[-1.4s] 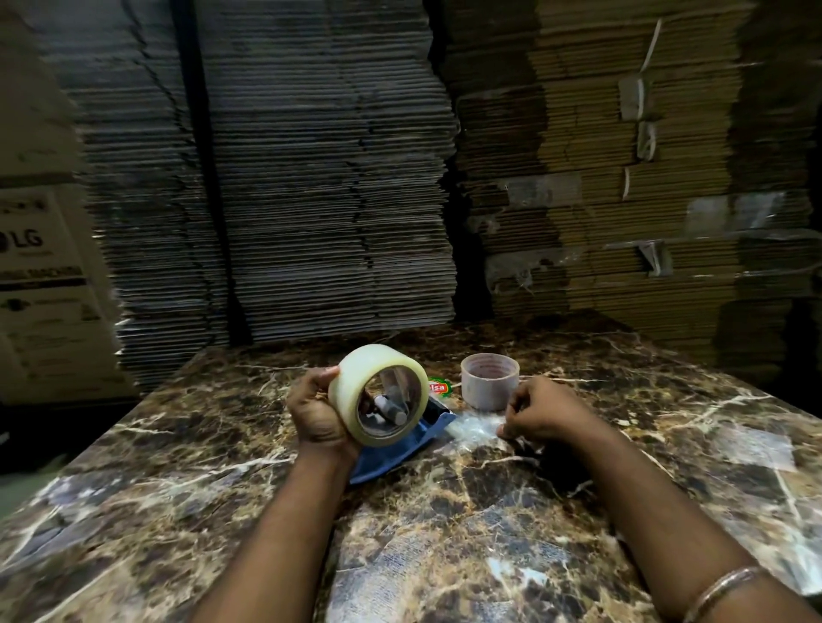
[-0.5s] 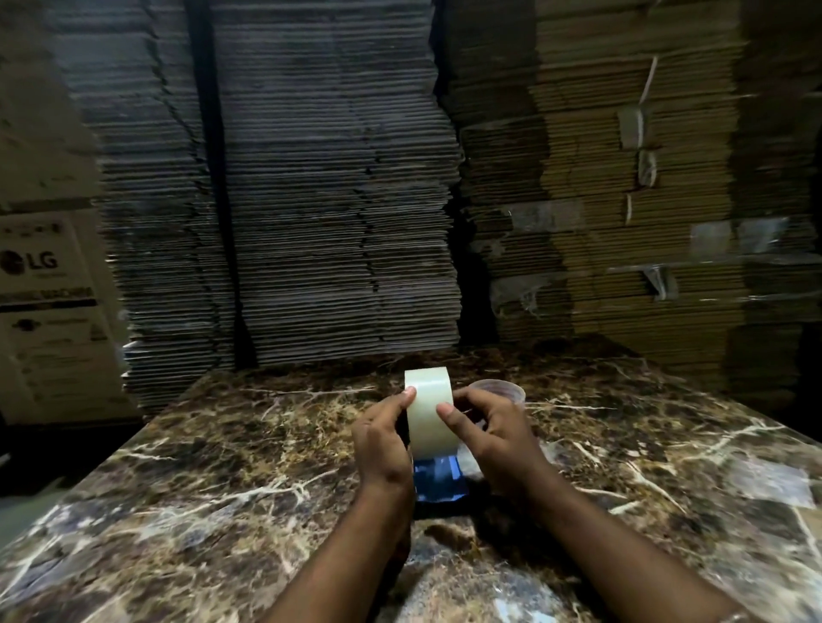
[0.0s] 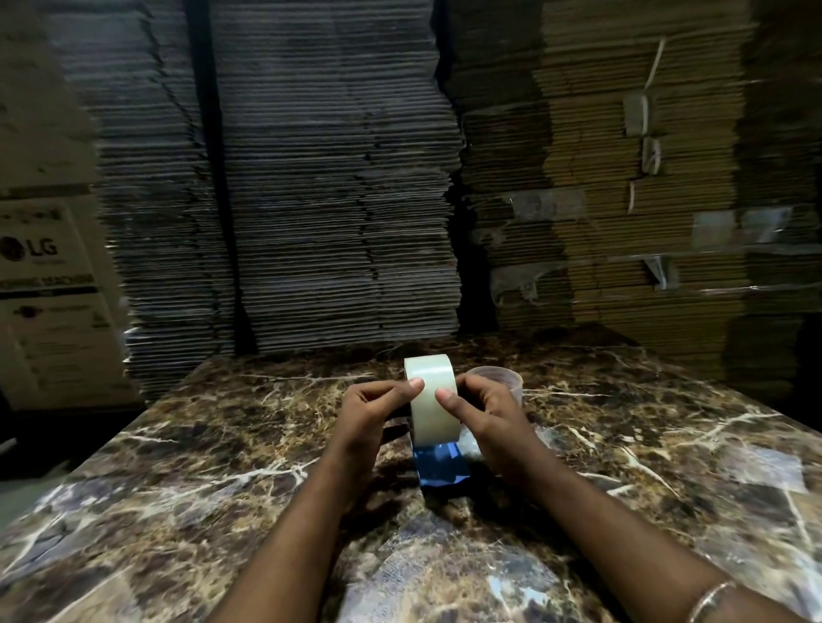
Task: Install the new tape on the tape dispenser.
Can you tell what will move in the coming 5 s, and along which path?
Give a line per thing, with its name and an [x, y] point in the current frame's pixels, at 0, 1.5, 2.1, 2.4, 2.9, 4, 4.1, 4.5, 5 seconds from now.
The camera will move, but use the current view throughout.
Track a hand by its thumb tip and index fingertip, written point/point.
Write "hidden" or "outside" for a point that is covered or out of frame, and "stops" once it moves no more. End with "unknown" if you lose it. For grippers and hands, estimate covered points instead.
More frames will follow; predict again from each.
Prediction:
roll of clear packing tape: [432, 399] [434, 423] [409, 430] [396, 425] stops
left hand: [424, 383]/[429, 396] [420, 404]/[431, 423] [389, 389]/[401, 391] [384, 384]/[401, 392] [374, 382]/[364, 386] [380, 403]/[397, 393] [381, 395]/[395, 396] [377, 394]/[401, 396] [382, 388]/[407, 399]
right hand: [438, 391]/[430, 394] [448, 464]/[431, 431] [474, 369]/[481, 401] [461, 348]/[454, 368] [437, 383]/[449, 412] [431, 397]/[443, 402] [435, 393]/[448, 395] [428, 378]/[434, 385] [432, 390]/[429, 395]

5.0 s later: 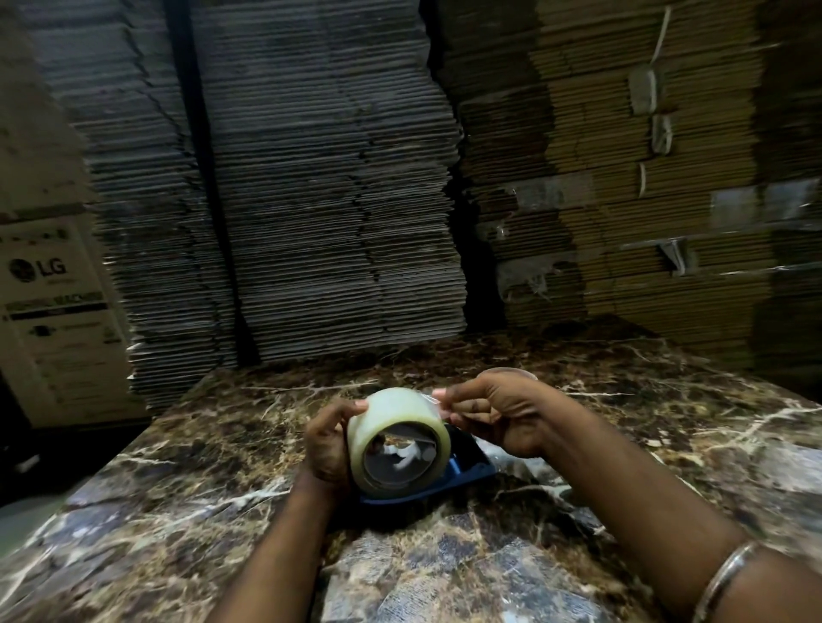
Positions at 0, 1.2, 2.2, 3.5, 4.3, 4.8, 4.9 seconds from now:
left hand: [376, 402]/[405, 411] [361, 401]/[383, 410] [350, 409]/[372, 419] [360, 394]/[387, 409] [356, 401]/[377, 405] [355, 395]/[381, 413] [355, 395]/[382, 416]
right hand: [433, 400]/[429, 405] [452, 422]/[456, 414] [469, 410]/[477, 390] [471, 435]/[472, 432] [466, 435]/[473, 431] [481, 454]/[477, 444] [484, 456]/[477, 443]

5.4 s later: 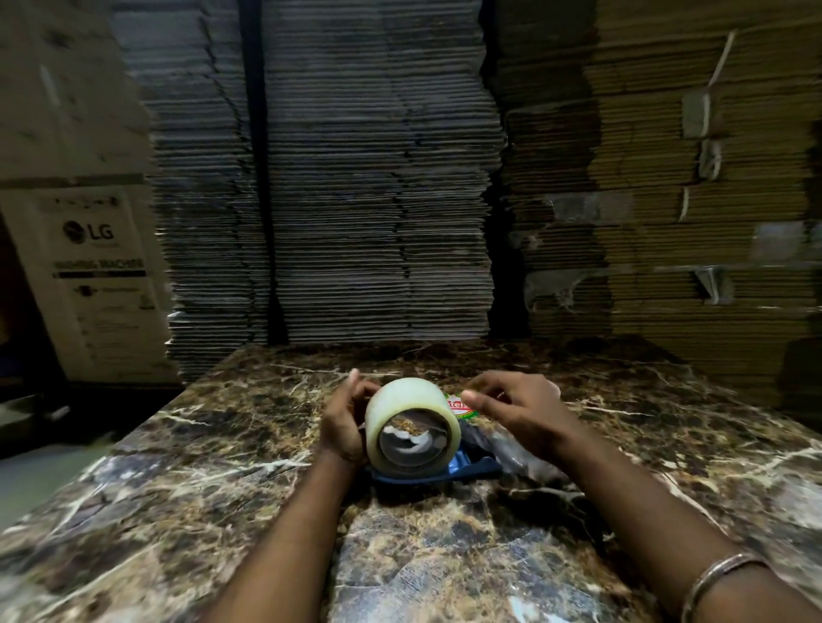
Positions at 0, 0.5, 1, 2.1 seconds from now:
left hand: [353, 369]/[382, 393] [358, 437]/[380, 421] [395, 494]/[395, 427] [398, 484]/[399, 431]
right hand: [459, 394]/[464, 397] [456, 473]/[457, 430] [468, 481]/[461, 428] [470, 485]/[476, 438]

